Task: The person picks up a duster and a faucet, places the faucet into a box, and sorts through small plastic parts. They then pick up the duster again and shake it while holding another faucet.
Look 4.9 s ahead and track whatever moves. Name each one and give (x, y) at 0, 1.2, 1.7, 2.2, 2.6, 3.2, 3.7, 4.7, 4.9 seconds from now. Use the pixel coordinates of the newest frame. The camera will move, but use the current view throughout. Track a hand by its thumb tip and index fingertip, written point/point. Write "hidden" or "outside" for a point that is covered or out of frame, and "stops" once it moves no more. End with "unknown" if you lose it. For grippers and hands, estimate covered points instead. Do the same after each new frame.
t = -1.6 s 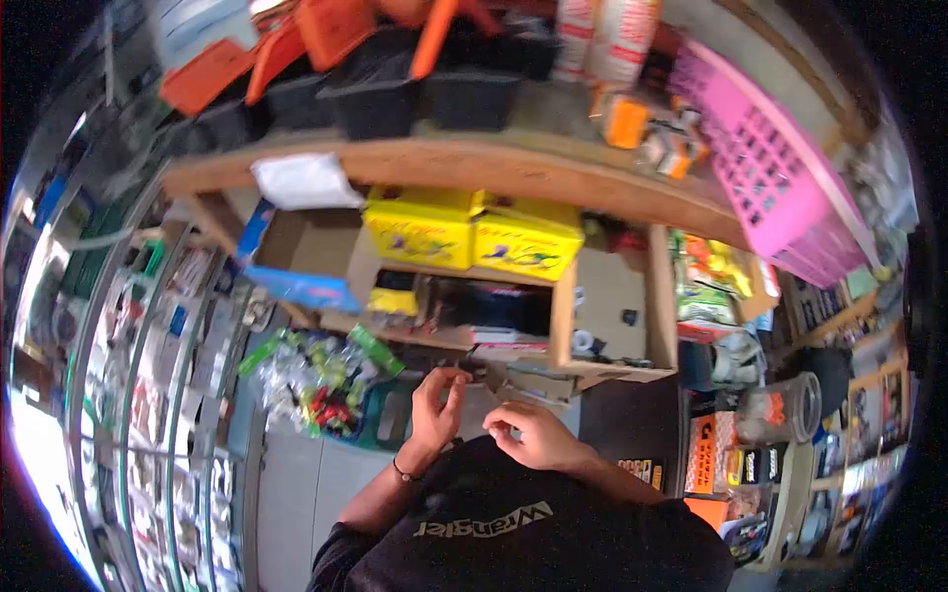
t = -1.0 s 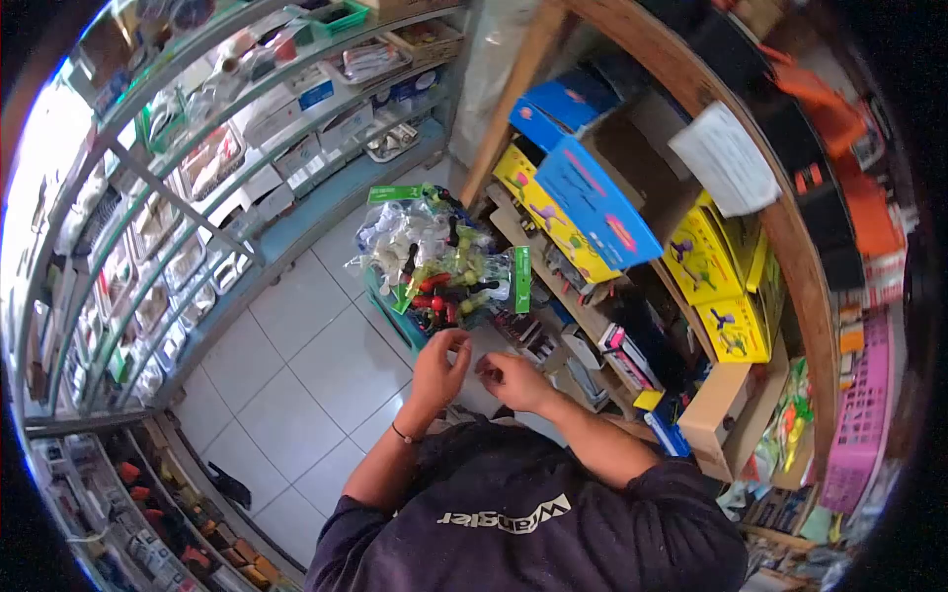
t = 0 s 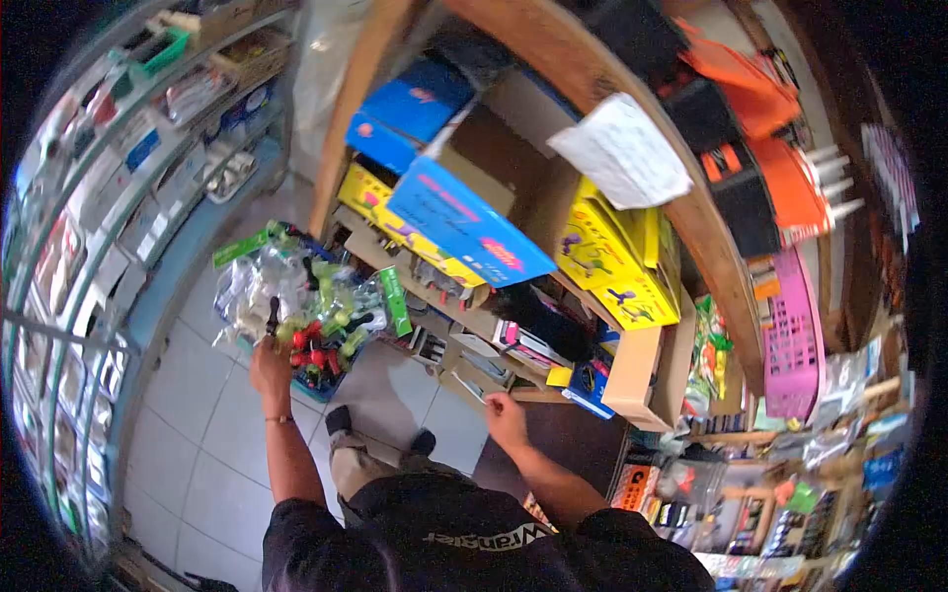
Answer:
dark feather duster: (551, 323) (532, 317) (567, 404) (547, 443) (586, 400) (584, 402) (577, 415) (551, 458) (563, 443)
green plastic faucet: (273, 326) (554, 458) (514, 386) (531, 360) (544, 406) (555, 407) (555, 427) (584, 411) (588, 429)
left hand: (286, 344)/(276, 346) (558, 483)/(534, 435) (507, 380)/(507, 367) (517, 359)/(524, 343) (530, 375)/(552, 377) (541, 378)/(564, 378) (554, 388)/(578, 385) (579, 422)/(574, 400) (595, 430)/(608, 419)
right hand: (487, 401)/(489, 397) (570, 382)/(572, 378) (589, 492)/(586, 493) (612, 490)/(615, 490) (615, 490)/(620, 495) (603, 494)/(607, 503) (610, 492)/(612, 504) (610, 489)/(612, 498) (610, 483)/(610, 493)

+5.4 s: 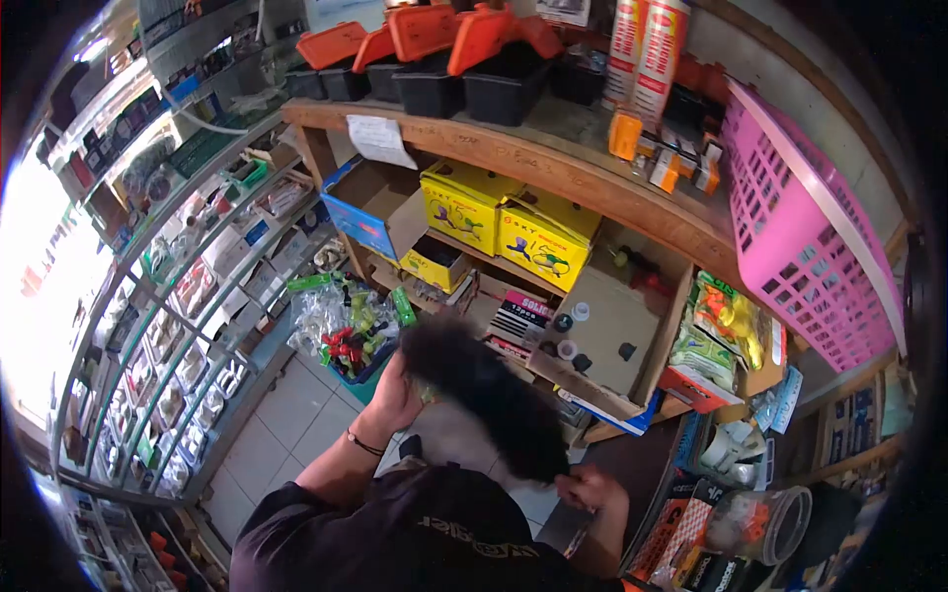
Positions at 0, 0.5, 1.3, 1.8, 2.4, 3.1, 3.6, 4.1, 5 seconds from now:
dark feather duster: (489, 397) (471, 350) (408, 307) (349, 361) (336, 366) (351, 349) (351, 340) (345, 406) (383, 401)
green plastic faucet: (425, 391) (374, 340) (331, 305) hidden hidden hidden (269, 346) (277, 336) (322, 333)
left hand: (401, 337)/(437, 337) (347, 309)/(380, 301) (306, 284)/(337, 284) (280, 306)/(295, 295) (260, 311)/(280, 297) (254, 311)/(279, 294) (257, 311)/(282, 297) (258, 317)/(283, 300) (287, 316)/(314, 295)
right hand: (559, 476)/(565, 492) (524, 436)/(533, 456) (428, 393)/(438, 415) (392, 393)/(399, 408) (380, 388)/(390, 401) (392, 382)/(402, 394) (391, 375)/(401, 387) (403, 389)/(416, 400) (453, 393)/(469, 402)

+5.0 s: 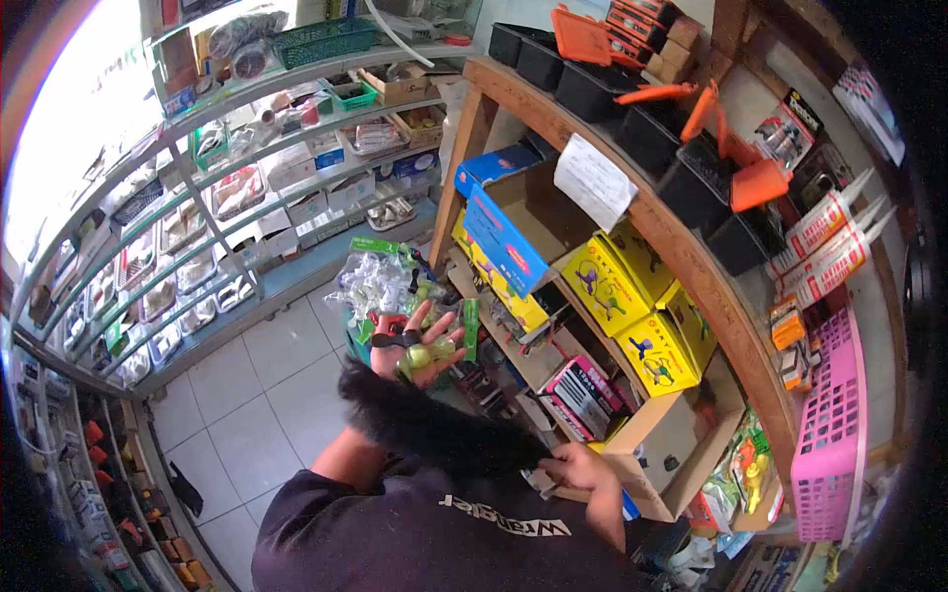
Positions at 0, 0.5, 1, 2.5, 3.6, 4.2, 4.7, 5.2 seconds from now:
dark feather duster: (441, 429) (526, 411) (571, 363) (624, 387) stops
green plastic faucet: (424, 352) (391, 398) (496, 447) (691, 528) (691, 512) stops
small white plastic ring: hidden (653, 418) (653, 418) (676, 427) hidden hidden hidden hidden
left hand: (386, 314)/(428, 302) (371, 380)/(404, 375) (468, 419)/(494, 434) (679, 435)/(684, 435) (631, 452)/(642, 448) (641, 478)/(652, 480) (670, 475)/(667, 479) (657, 482)/(657, 485)
right hand: (539, 462)/(548, 473) (572, 480)/(573, 484) (610, 473)/(615, 468) (684, 527)/(705, 514) (684, 511)/(701, 497) stops

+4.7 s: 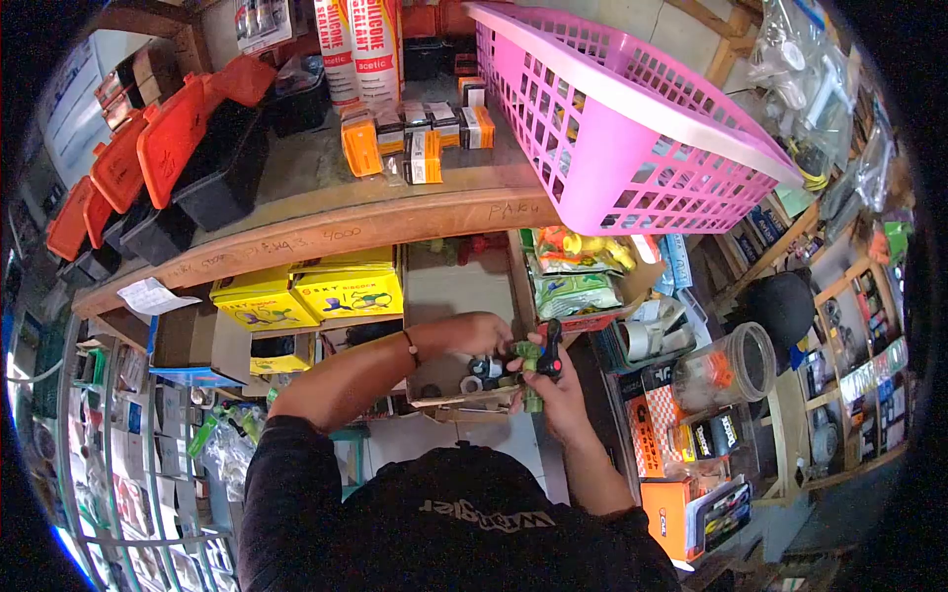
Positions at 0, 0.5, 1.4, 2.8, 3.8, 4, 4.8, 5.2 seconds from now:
green plastic faucet: (535, 367) (534, 364) (469, 292) (474, 275) (463, 279) (479, 280) stops
left hand: (496, 347)/(505, 346) (496, 361)/(508, 356) (431, 368)/(440, 353) (434, 365)/(444, 356) (430, 360)/(437, 350) (420, 361)/(424, 346) (348, 426)/(348, 418) (288, 450)/(285, 441)
right hand: (529, 374)/(535, 335) (527, 372)/(530, 339) (470, 289)/(479, 269) (483, 287)/(473, 280) (477, 305)/(464, 284) (492, 392)/(482, 380) (480, 466)/(471, 469) (333, 467)/(331, 469)

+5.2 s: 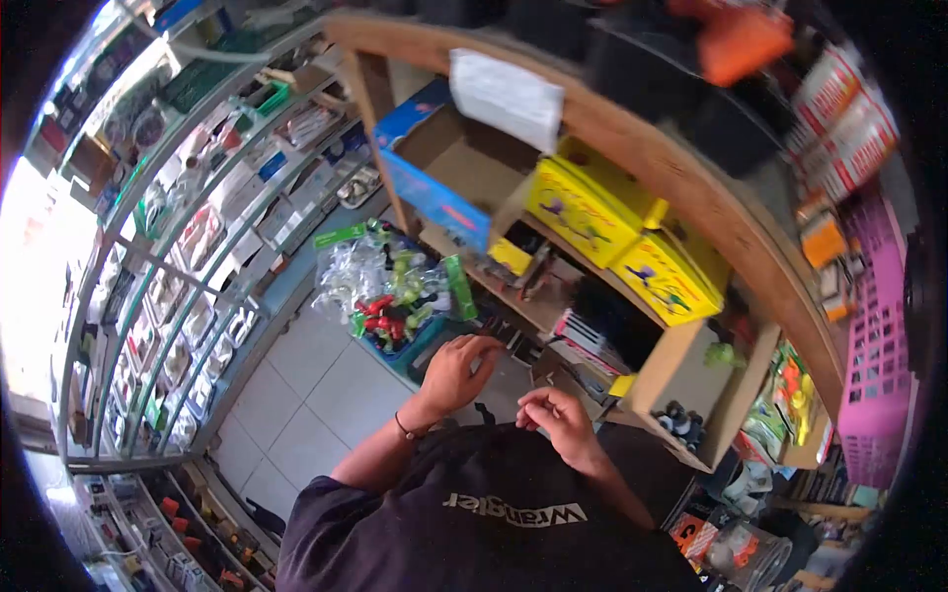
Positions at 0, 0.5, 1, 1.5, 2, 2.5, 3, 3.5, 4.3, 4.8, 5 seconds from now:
dark feather duster: (616, 320) (616, 320) (616, 320) (616, 320) (614, 323) (607, 313) (493, 348) (422, 377) (376, 412) (425, 361) (447, 320)
red plastic faucet: (387, 326) (387, 326) (386, 324) (411, 338) (554, 375) (551, 386) (447, 349) (415, 306) (350, 314) (353, 321) (354, 324)
left hand: (489, 357)/(494, 346) (366, 322)/(361, 317) (375, 341)/(359, 326) (377, 331)/(380, 327) (552, 373)/(552, 369) (528, 368)/(554, 374) (427, 335)/(450, 321) (378, 295)/(416, 287) (316, 295)/(352, 278) (311, 295)/(350, 280) (319, 296)/(356, 283)
right hand: (529, 411)/(521, 409) (401, 358)/(403, 359) (395, 338)/(404, 343) (423, 347)/(427, 355) (616, 400)/(619, 392) (655, 414)/(659, 410) (548, 454)/(550, 441) (516, 479)/(525, 466) (487, 480)/(499, 471) (518, 481)/(530, 480) (507, 477)/(517, 474)

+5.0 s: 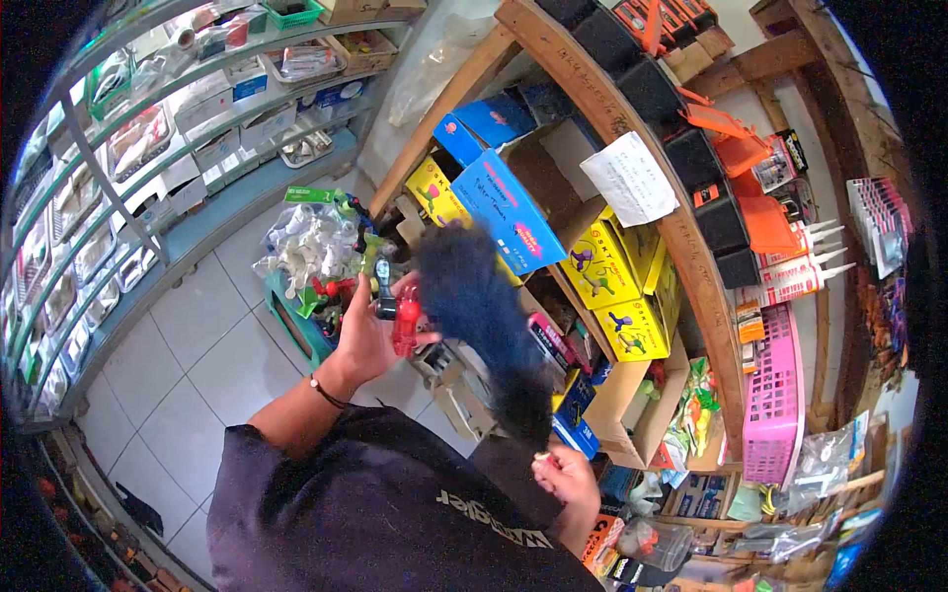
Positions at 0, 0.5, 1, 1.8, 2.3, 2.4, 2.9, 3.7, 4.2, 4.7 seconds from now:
dark feather duster: (489, 329) (439, 363) (406, 398) (484, 337) (494, 345) (521, 327) (470, 355) (432, 389) (446, 381) (520, 366)
red plastic faucet: (406, 315) (420, 283) (401, 305) (412, 314) (418, 309) (420, 303) hidden hidden hidden (437, 344)
left hand: (362, 272)/(423, 271) (358, 273)/(415, 272) (355, 273)/(411, 266) (372, 273)/(425, 272) (383, 272)/(431, 276) (386, 274)/(431, 281) (392, 278)/(422, 286) (383, 281)/(430, 286) (387, 290)/(434, 305) (434, 306)/(473, 325)
right hand: (532, 473)/(532, 470) (533, 464)/(534, 466) (527, 467)/(526, 464) (541, 469)/(538, 463) (549, 467)/(555, 474) (546, 469)/(553, 476) (543, 464)/(542, 465) (535, 466)/(541, 472) (533, 481)/(533, 480) (549, 495)/(545, 488)

